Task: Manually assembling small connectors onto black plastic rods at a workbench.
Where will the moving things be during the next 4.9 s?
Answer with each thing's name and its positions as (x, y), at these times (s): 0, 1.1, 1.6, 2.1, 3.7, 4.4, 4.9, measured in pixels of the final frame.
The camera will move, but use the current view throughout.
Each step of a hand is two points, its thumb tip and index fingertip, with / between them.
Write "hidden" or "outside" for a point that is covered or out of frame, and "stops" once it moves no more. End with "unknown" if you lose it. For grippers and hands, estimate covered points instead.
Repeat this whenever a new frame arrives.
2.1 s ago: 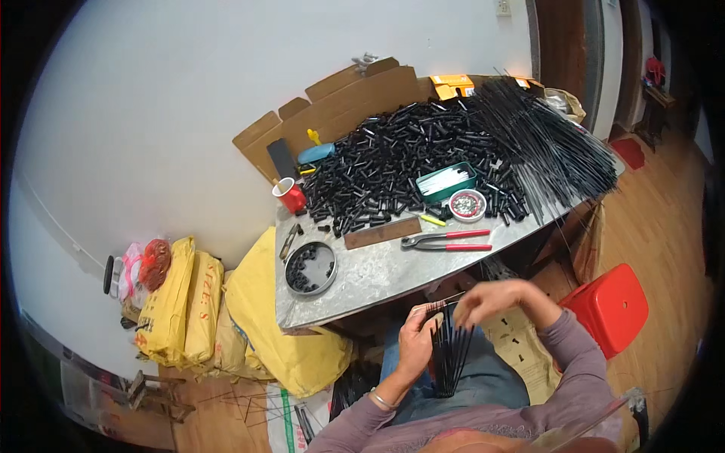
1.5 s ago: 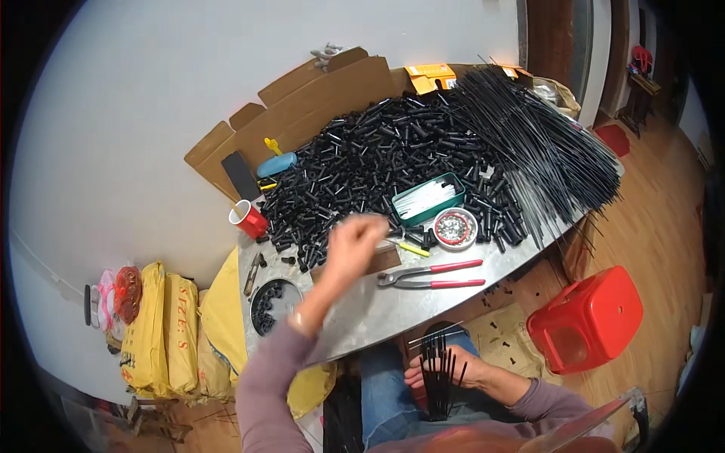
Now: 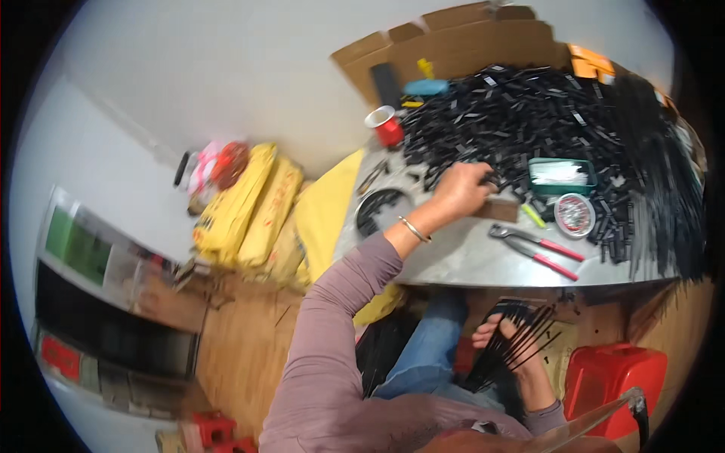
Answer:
bundle of black rods threaded on wire: (494, 353) (456, 354) (460, 354) (459, 353) (460, 360) stops
black plastic tube connector: (491, 180) (429, 285) (432, 282) (433, 283) (431, 302) stops
left hand: (490, 186)/(487, 176) (447, 291)/(456, 285) (453, 291)/(460, 280) (456, 292)/(460, 282) (450, 312)/(453, 298) (448, 314)/(451, 297) (453, 317)/(454, 307)
right hand: (504, 321)/(491, 318) (459, 325)/(453, 323) (462, 327)/(456, 318) (461, 326)/(455, 325) (455, 331)/(452, 335) (450, 333)/(448, 337) (451, 331)/(454, 322)

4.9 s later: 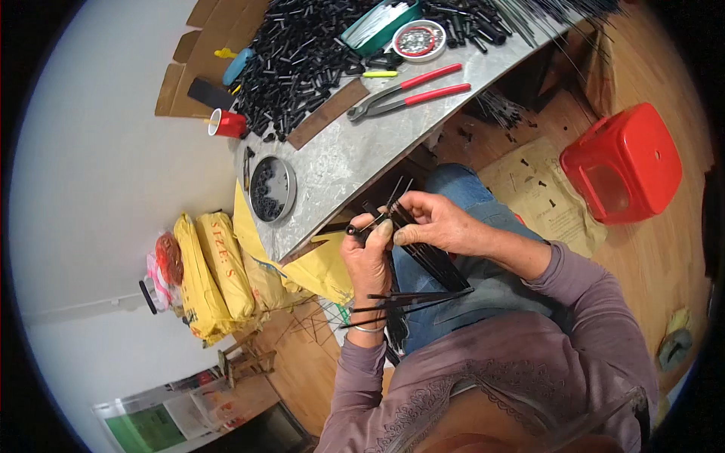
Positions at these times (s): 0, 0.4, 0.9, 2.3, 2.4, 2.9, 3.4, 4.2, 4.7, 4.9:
bundle of black rods threaded on wire: (431, 256) (430, 249) (423, 252) (420, 256) (420, 256) (420, 257) (419, 255) (419, 254) (417, 257) (410, 259)
black plastic tube connector: (355, 231) (346, 224) (349, 173) (357, 187) (357, 187) (362, 187) (362, 192) (363, 191) (360, 192) (352, 196)
left hand: (384, 222)/(379, 212) (323, 207)/(354, 192) (343, 174)/(376, 174) (355, 186)/(364, 166) (353, 187)/(363, 166) (355, 190)/(365, 166) (354, 196)/(367, 174) (353, 196)/(365, 175) (352, 196)/(363, 175) (344, 201)/(357, 181)
right hand: (395, 236)/(394, 224) (393, 228)/(386, 203) (393, 227)/(389, 214) (390, 222)/(390, 220) (390, 222)/(391, 219) (387, 222)/(391, 217) (390, 223)/(390, 218) (389, 226)/(386, 214) (386, 227)/(383, 213) (379, 231)/(376, 220)

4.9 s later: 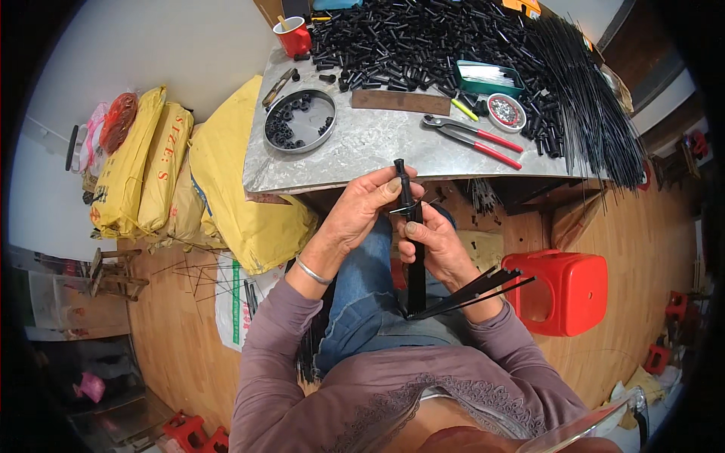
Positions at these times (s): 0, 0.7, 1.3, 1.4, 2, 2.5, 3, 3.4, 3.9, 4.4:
bundle of black rods threaded on wire: (416, 266) (424, 275) (431, 274) (429, 274) (426, 271) (431, 279) (413, 280) (427, 281) (415, 282) (430, 282)
black plastic tube connector: (404, 183) (415, 179) (419, 178) (414, 177) (411, 179) (431, 183) (409, 190) (422, 180) (406, 188) (424, 191)
left hand: (399, 183)/(412, 175) (420, 208)/(418, 198) (425, 202)/(410, 194) (414, 199)/(399, 194) (414, 208)/(408, 200) (433, 214)/(426, 199) (417, 222)/(411, 203) (143, 191)/(152, 185) (310, 206)/(318, 190) (428, 229)/(427, 209)
right hand: (405, 227)/(402, 216) (424, 214)/(418, 205) (429, 207)/(422, 200) (426, 206)/(419, 200) (423, 208)/(415, 196) (430, 217)/(423, 207) (408, 233)/(405, 220) (419, 220)/(418, 217) (406, 234)/(404, 221) (421, 236)/(417, 217)

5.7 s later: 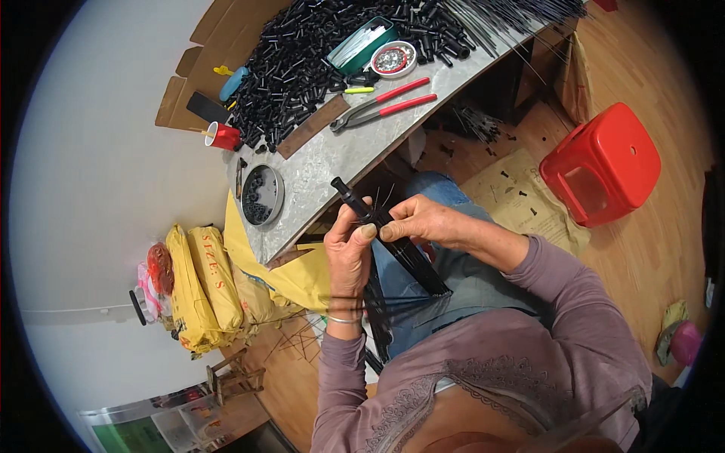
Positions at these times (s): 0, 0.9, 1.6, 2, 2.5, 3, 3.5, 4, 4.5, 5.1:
bundle of black rods threaded on wire: (412, 259) (415, 259) (411, 255) (414, 235) (388, 239) (404, 245) (381, 218) (392, 235) stops
black plastic tube connector: (351, 198) (356, 196) (346, 189) (357, 165) (356, 168) (374, 163) (359, 154) (349, 166) (352, 162) (357, 163)
left hand: (371, 227)/(362, 200) (376, 229)/(366, 196) (363, 217)/(363, 186) (345, 235)/(342, 185) (340, 228)/(346, 184) (372, 195)/(365, 187) (372, 173)/(365, 169) (363, 185)/(359, 178) (362, 184)/(358, 175) (367, 187)/(363, 177)
right hand: (380, 234)/(391, 236) (384, 234)/(387, 233) (372, 223)/(361, 220) (377, 201)/(365, 193) (373, 208)/(361, 192) (381, 201)/(374, 189) (375, 193)/(374, 169) (377, 209)/(390, 199) (376, 210)/(394, 207) (380, 206)/(396, 207)

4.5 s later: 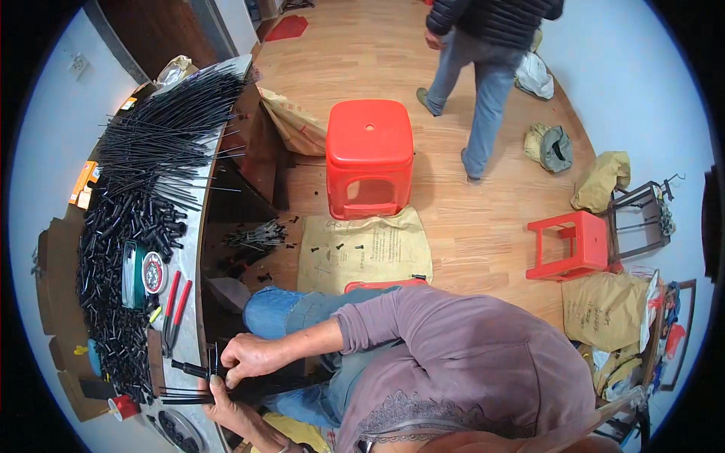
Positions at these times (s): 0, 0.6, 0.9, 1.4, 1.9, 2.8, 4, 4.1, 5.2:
black plastic tube connector: (191, 369) (194, 368) (197, 370) (202, 365) (202, 373) (201, 377) stops
left hand: (210, 378)/(206, 372) (213, 377)/(208, 371) (216, 379)/(210, 373) (225, 379)/(214, 374) (224, 386)/(214, 380) (224, 388)/(213, 385) (226, 395)/(214, 390) (225, 395)/(214, 388) (225, 386)/(216, 381)
right hand: (233, 386)/(242, 372) (232, 382)/(243, 371) (234, 384)/(245, 374) (243, 380)/(252, 371) (240, 383)/(252, 377) stops

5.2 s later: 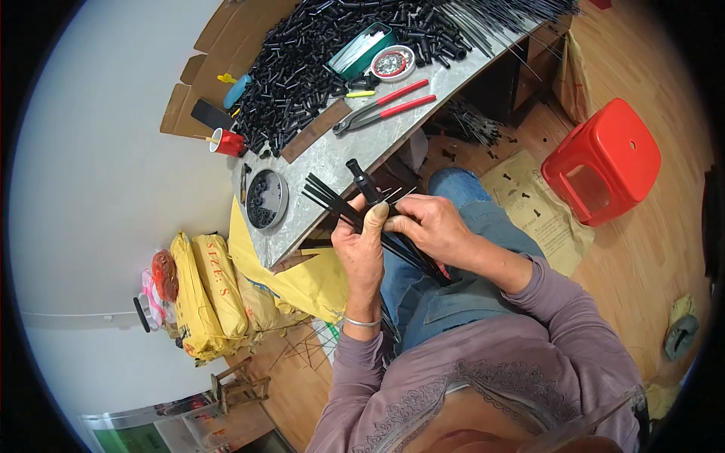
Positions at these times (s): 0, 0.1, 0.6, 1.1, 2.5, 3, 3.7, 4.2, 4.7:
bundle of black rods threaded on wire: (404, 247) (406, 247) (409, 248) (409, 247) (397, 239) (395, 239) (392, 249) (386, 257) (387, 259)
black plastic tube connector: (362, 181) (363, 183) (367, 188) (364, 189) (351, 176) (352, 178) (349, 187) (330, 193) (335, 191)
red-handled pliers: (381, 109) (381, 109) (381, 109) (381, 109) (381, 109) (381, 109) (373, 114) (383, 112) (406, 191)
left hand: (381, 205)/(373, 193) (381, 209)/(374, 194) (382, 212)/(374, 190) (370, 212)/(377, 192) (354, 193)/(375, 183) (354, 194)/(374, 183) (360, 205)/(379, 194) (338, 207)/(364, 205) (340, 209)/(366, 203)
right hand: (388, 221)/(405, 221) (389, 223)/(404, 219) (391, 225)/(412, 229) (388, 227)/(405, 217) (392, 190)/(398, 195) (391, 198)/(400, 204) (393, 120)/(400, 113) (403, 130)/(411, 123) (448, 184)/(431, 172)

